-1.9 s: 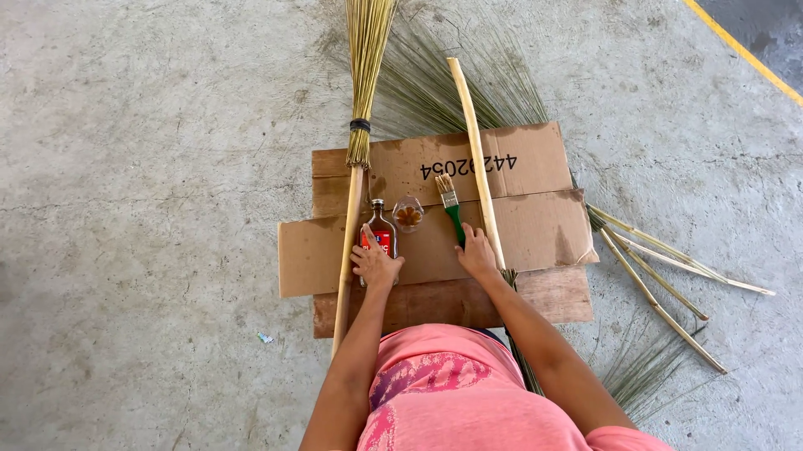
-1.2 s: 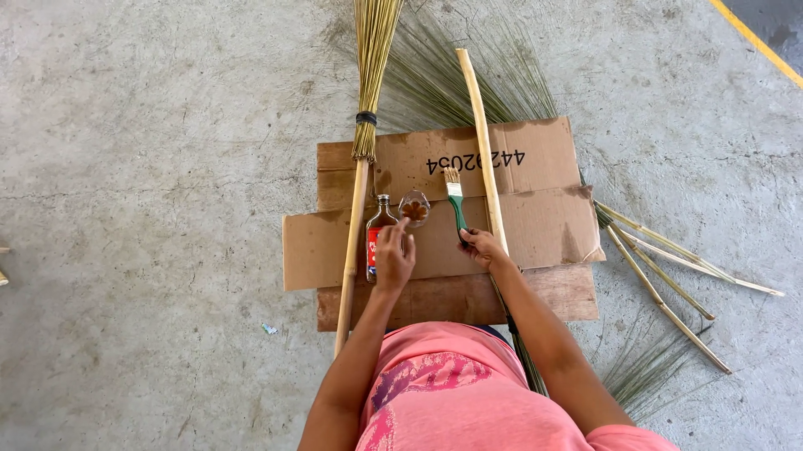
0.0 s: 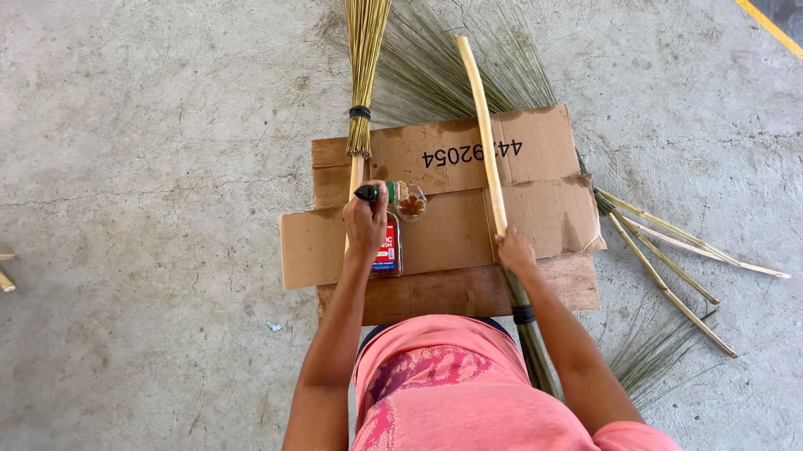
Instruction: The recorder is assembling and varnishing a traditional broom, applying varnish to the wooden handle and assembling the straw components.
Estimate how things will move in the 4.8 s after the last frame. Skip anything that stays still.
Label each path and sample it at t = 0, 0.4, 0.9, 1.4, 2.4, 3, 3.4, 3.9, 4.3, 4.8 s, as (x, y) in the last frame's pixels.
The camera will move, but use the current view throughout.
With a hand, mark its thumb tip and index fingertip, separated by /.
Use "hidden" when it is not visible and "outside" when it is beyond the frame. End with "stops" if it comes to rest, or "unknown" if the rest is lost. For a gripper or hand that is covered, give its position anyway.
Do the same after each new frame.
green-handled paintbrush: (388, 192) (382, 190) (400, 194) (407, 197) (363, 115) (414, 77) (434, 94) (383, 88) (425, 118) (426, 119)
green straw broom with wooden handle: (506, 251) (537, 248) (527, 231) (488, 237) (489, 237) (480, 244) (478, 248) (480, 251) (484, 257) (493, 262)
left hand: (382, 185)/(385, 190) (381, 184)/(384, 186) (408, 192)/(400, 191) (412, 199)/(412, 194) (345, 96)/(356, 105) (429, 68)/(410, 84) (451, 87)/(428, 102) (390, 71)/(384, 85) (444, 123)/(421, 130) (443, 114)/(424, 124)
right hand: (498, 234)/(510, 235) (531, 220)/(523, 230) (524, 197)/(510, 180) (478, 203)/(470, 176) (482, 202)/(467, 189) (472, 204)/(457, 194) (460, 219)/(457, 200) (466, 224)/(461, 191) (474, 219)/(461, 194) (473, 225)/(466, 200)

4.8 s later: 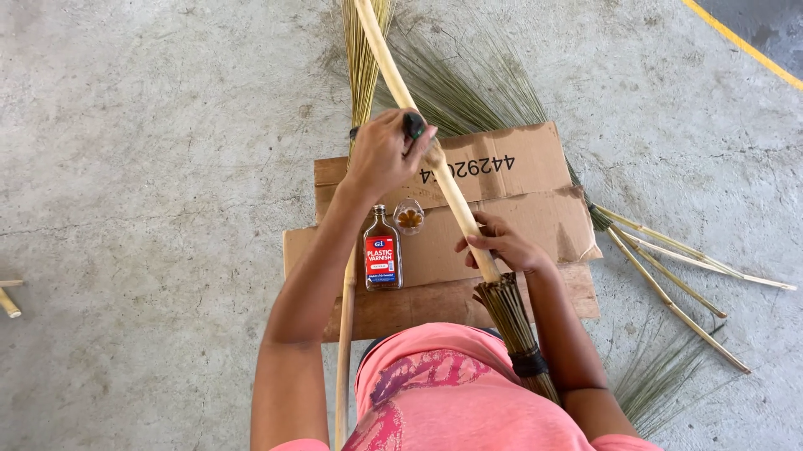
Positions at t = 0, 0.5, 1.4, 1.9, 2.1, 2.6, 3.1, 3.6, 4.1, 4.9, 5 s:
green-handled paintbrush: (419, 134) (423, 101) (424, 84) (393, 102) (393, 103) (434, 122) (450, 122) (424, 120) (422, 126) (470, 134) (477, 147)
green straw broom with wooden handle: (491, 272) (489, 268) (485, 275) (486, 255) (488, 241) (480, 255) (479, 259) (478, 260) (473, 267) stops
left hand: (435, 130)/(419, 140) (441, 93)/(421, 96) (433, 84)/(417, 70) (407, 89)/(396, 102) (403, 79)/(389, 98) (456, 110)/(437, 124) (464, 120)/(449, 112) (443, 103)/(426, 119) (441, 111)/(424, 122) (485, 134)/(470, 124) (488, 146)/(476, 134)
right hand: (469, 235)/(462, 213) (468, 229)/(463, 206) (450, 241)/(462, 218) (469, 210)/(454, 209) (487, 188)/(463, 193) (470, 204)/(453, 205) (454, 221)/(451, 206) (461, 222)/(464, 191) (459, 223)/(448, 204) (449, 229)/(455, 203) (448, 231)/(455, 203)

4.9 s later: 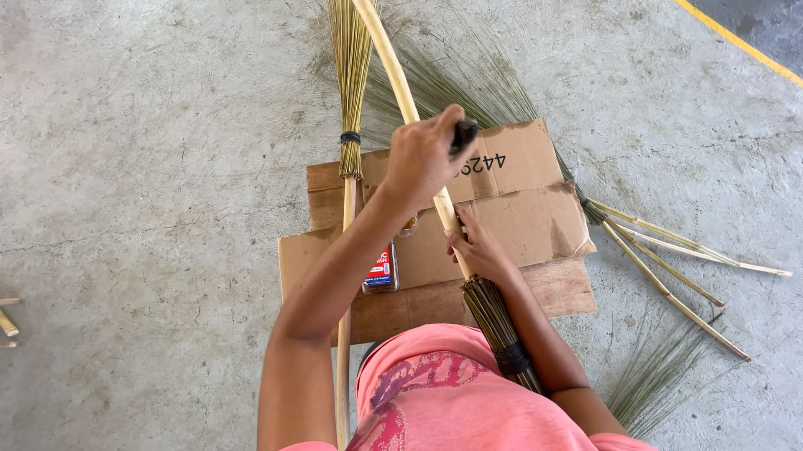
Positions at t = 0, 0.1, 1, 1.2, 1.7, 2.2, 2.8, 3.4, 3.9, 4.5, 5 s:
green-handled paintbrush: (462, 137) (469, 149) (398, 214) (395, 216) (380, 148) (455, 117) (445, 142) (399, 131) (413, 157) (421, 154) (374, 101)
green straw broom with wooden handle: (469, 272) (469, 272) (482, 269) (481, 270) (483, 274) (474, 274) (475, 276) (485, 271) (487, 270) (491, 264) (487, 260)
left hand: (477, 136)/(462, 127) (480, 148)/(468, 136) (405, 216)/(396, 212) (404, 215)/(392, 214) (382, 127)/(373, 143) (466, 118)/(448, 116) (459, 138)/(445, 136) (419, 114)/(407, 130) (431, 140)/(418, 156) (445, 140)/(426, 157) (382, 124)/(379, 120)
right hand: (445, 232)/(450, 205) (444, 234)/(450, 206) (460, 232)/(465, 207) (460, 232)/(465, 207) (463, 228)/(462, 208) (448, 233)/(450, 218) (450, 239)/(452, 213) (464, 226)/(455, 210) (471, 219)/(461, 202) (471, 209)/(460, 206) (475, 206)/(457, 208)

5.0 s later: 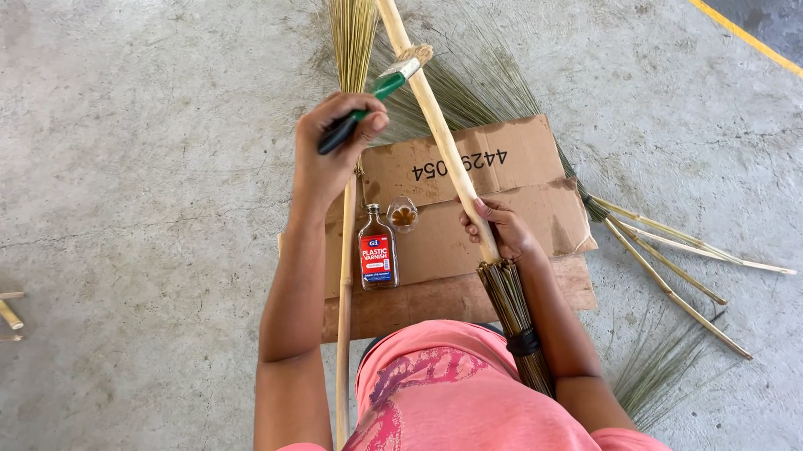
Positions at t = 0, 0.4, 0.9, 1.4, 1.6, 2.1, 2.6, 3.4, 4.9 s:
green-handled paintbrush: (378, 94) (384, 143) (395, 131) (422, 116) (425, 93) (406, 90) (378, 117) (437, 174) (417, 152)
green straw broom with wooden handle: (491, 257) (487, 258) (484, 263) (480, 266) (480, 267) (476, 272) (483, 273) (479, 260) (480, 265)
left hand: (385, 118)/(383, 114) (369, 122)/(369, 129) (414, 121)/(400, 134) (444, 105)/(425, 118) (433, 95)/(421, 88) (416, 84)/(401, 77) (392, 98)/(379, 112) (456, 164)/(438, 170) (435, 148)/(420, 157)
right hand: (479, 202)/(461, 204) (474, 202)/(458, 200) (470, 207)/(455, 203) (454, 221)/(451, 208) (451, 225)/(450, 210) (457, 223)/(449, 214) (454, 221)/(446, 213) (459, 207)/(448, 207) (465, 213)/(452, 213)

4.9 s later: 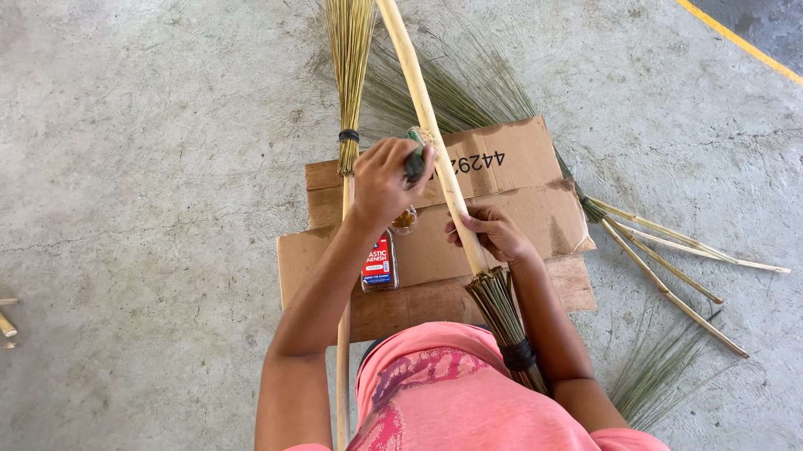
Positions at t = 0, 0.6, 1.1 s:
green-handled paintbrush: (417, 153) (429, 183) (430, 179)
left hand: (434, 149)/(419, 158) (444, 178)/(430, 185) (446, 172)/(431, 180)

